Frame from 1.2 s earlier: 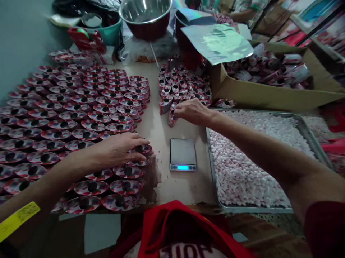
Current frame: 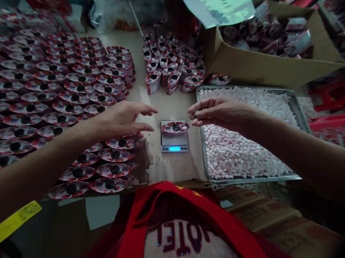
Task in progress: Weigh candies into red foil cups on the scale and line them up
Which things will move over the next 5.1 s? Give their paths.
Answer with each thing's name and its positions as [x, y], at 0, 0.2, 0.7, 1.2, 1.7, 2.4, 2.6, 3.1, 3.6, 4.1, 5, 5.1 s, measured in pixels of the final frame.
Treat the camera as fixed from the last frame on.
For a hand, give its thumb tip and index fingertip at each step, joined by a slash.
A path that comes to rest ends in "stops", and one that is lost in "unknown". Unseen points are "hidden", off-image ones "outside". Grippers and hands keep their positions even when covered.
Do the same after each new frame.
red foil cup: [175, 128] [175, 128] [174, 128] [171, 129] [175, 127] [135, 115] [132, 119] [132, 120] hidden hidden [120, 120] [120, 120]
red foil cup: [154, 81] [154, 81] [154, 81] [154, 81] [154, 81] [154, 81] [154, 81] [154, 81] [151, 95] [175, 130] stops
left hand: [155, 127]/[159, 112] [159, 132]/[161, 113] [167, 138]/[169, 121] [167, 136]/[169, 123] [160, 141]/[163, 116] [137, 118]/[134, 113] [135, 122]/[135, 116] [130, 128]/[133, 120] [144, 126]/[144, 128] [160, 122]/[160, 110] [164, 137]/[165, 120] [166, 138]/[167, 123]
right hand: [191, 118]/[191, 113] [193, 121]/[193, 120] [183, 129]/[185, 129] [173, 125]/[166, 125] [180, 106]/[182, 106] [169, 108]/[168, 105] [167, 122]/[167, 122] [142, 97]/[141, 98] [159, 93]/[163, 97] [203, 112]/[201, 107] [174, 117]/[179, 124] [174, 121]/[178, 125]

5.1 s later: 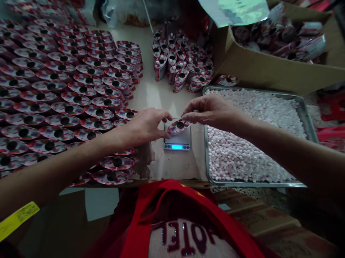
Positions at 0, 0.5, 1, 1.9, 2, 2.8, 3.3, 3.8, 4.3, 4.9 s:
red foil cup: [178, 128] [174, 129] [181, 126] [182, 127] [181, 128] [181, 118] [143, 111] [139, 109] stops
red foil cup: [181, 80] [181, 80] [181, 80] [181, 80] [181, 80] [181, 80] [175, 93] [183, 128] stops
left hand: [169, 135]/[171, 121] [169, 136]/[169, 124] [174, 127]/[171, 124] [188, 106]/[171, 108] [178, 101]/[161, 105] [182, 123]/[180, 117] [149, 117]/[152, 108] [153, 121]/[153, 100] [173, 122]/[175, 107] [169, 137]/[176, 119]
right hand: [179, 118]/[182, 123] [179, 124]/[174, 127] [217, 126]/[215, 122] [221, 117]/[216, 117] [197, 120]/[192, 120] [201, 81]/[195, 80] [175, 95]/[182, 96] [213, 119]/[217, 115] [246, 119]/[245, 120] [194, 130]/[194, 128]

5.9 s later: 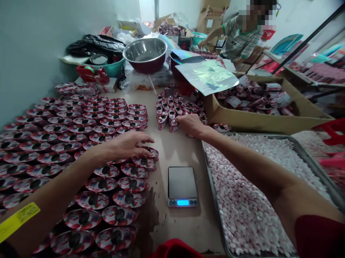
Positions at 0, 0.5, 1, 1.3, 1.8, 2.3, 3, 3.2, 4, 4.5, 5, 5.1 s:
red foil cup: [174, 123] [178, 176] [187, 187] [187, 187] [189, 187] [190, 175] [293, 156] [288, 150] [202, 168] [184, 183] [186, 188] [186, 188]
handful of pale pink candies: hidden hidden hidden hidden hidden hidden [266, 166] [263, 165] [259, 167] [237, 166] [223, 177] [219, 175]
left hand: [152, 153]/[155, 144] [155, 173]/[161, 163] [157, 221]/[160, 207] [164, 196]/[163, 193] [182, 185]/[177, 181] [191, 182]/[188, 173] [288, 167]/[285, 169] [282, 160]/[280, 159] [206, 175]/[193, 163] [187, 193]/[177, 173] [168, 189]/[166, 175] [165, 187]/[164, 173]
right hand: [180, 123]/[178, 124] [189, 175]/[185, 178] [218, 182]/[222, 182] [227, 184]/[229, 174] [201, 184]/[193, 176] [235, 158]/[232, 161] [268, 156]/[273, 154] [267, 155]/[272, 152] [253, 157]/[258, 153] [232, 163]/[234, 157] [216, 173]/[213, 167] [212, 175]/[208, 166]

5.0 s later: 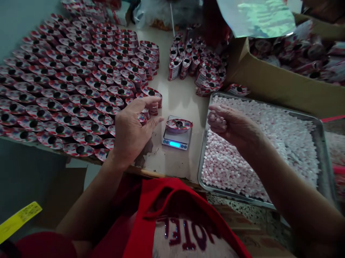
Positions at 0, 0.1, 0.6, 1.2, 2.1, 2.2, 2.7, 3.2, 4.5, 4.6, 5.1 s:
red foil cup: [179, 125] [179, 125] [179, 125] [176, 125] [166, 74] [156, 82] [153, 86] stops
red foil cup: [185, 67] [185, 67] [185, 67] [185, 67] [185, 67] [185, 67] [182, 72] [180, 125] [182, 127] [182, 127] [255, 103]
handful of pale pink candies: [217, 120] [214, 118] [200, 118] hidden hidden hidden hidden hidden hidden hidden hidden
left hand: [162, 118]/[162, 100] [160, 117]/[160, 98] [166, 127]/[168, 107] [168, 134]/[171, 116] [168, 77]/[172, 73] [159, 84]/[163, 80] [160, 69]/[163, 65] [152, 109]/[157, 105] [174, 135]/[171, 118] [176, 135]/[174, 118] [251, 119]/[258, 121]
right hand: [211, 114]/[211, 110] [207, 116]/[206, 109] [191, 116]/[190, 115] [178, 127]/[171, 124] [197, 65]/[195, 66] [195, 63]/[191, 63] [194, 68]/[189, 74] [188, 130]/[182, 133] [203, 120]/[203, 113] [205, 119]/[204, 112] [251, 113]/[250, 113]

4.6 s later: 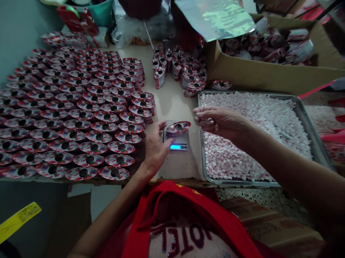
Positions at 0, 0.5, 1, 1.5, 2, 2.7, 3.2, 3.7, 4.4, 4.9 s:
red foil cup: [178, 129] [237, 94] [256, 89] [203, 109] [175, 129] [174, 129] [173, 129] [175, 129] [172, 130] [175, 128]
left hand: [175, 138]/[169, 122] [237, 108]/[244, 110] [252, 99]/[255, 100] [208, 114]/[203, 103] [178, 133]/[173, 124] [166, 129]/[164, 117] [162, 130]/[160, 120] [171, 138]/[167, 117] [168, 138]/[167, 122] [169, 133]/[168, 121]
right hand: [197, 117]/[196, 111] [236, 103]/[236, 103] [237, 101]/[240, 96] [301, 76]/[270, 96] [214, 122]/[213, 117] [219, 112]/[222, 110] [177, 124]/[181, 121] [186, 126]/[187, 125] [176, 129]/[170, 128] [209, 127]/[207, 124]

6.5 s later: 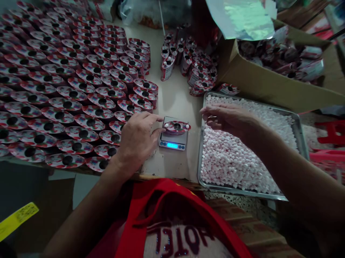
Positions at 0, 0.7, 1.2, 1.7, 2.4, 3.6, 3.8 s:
red foil cup: [177, 127] [178, 127] [177, 127] [177, 128] [182, 128] [182, 118] [170, 85]
red foil cup: [201, 89] [201, 89] [201, 89] [201, 89] [201, 89] [200, 87] [196, 83]
left hand: [161, 129]/[163, 120] [169, 126]/[168, 123] [169, 125]/[169, 124] [167, 123]/[166, 124] [177, 123]/[179, 125] [178, 120]/[184, 114] [167, 89]/[172, 77]
right hand: [202, 110]/[204, 113] [189, 126]/[188, 126] [191, 127]/[189, 127] unknown

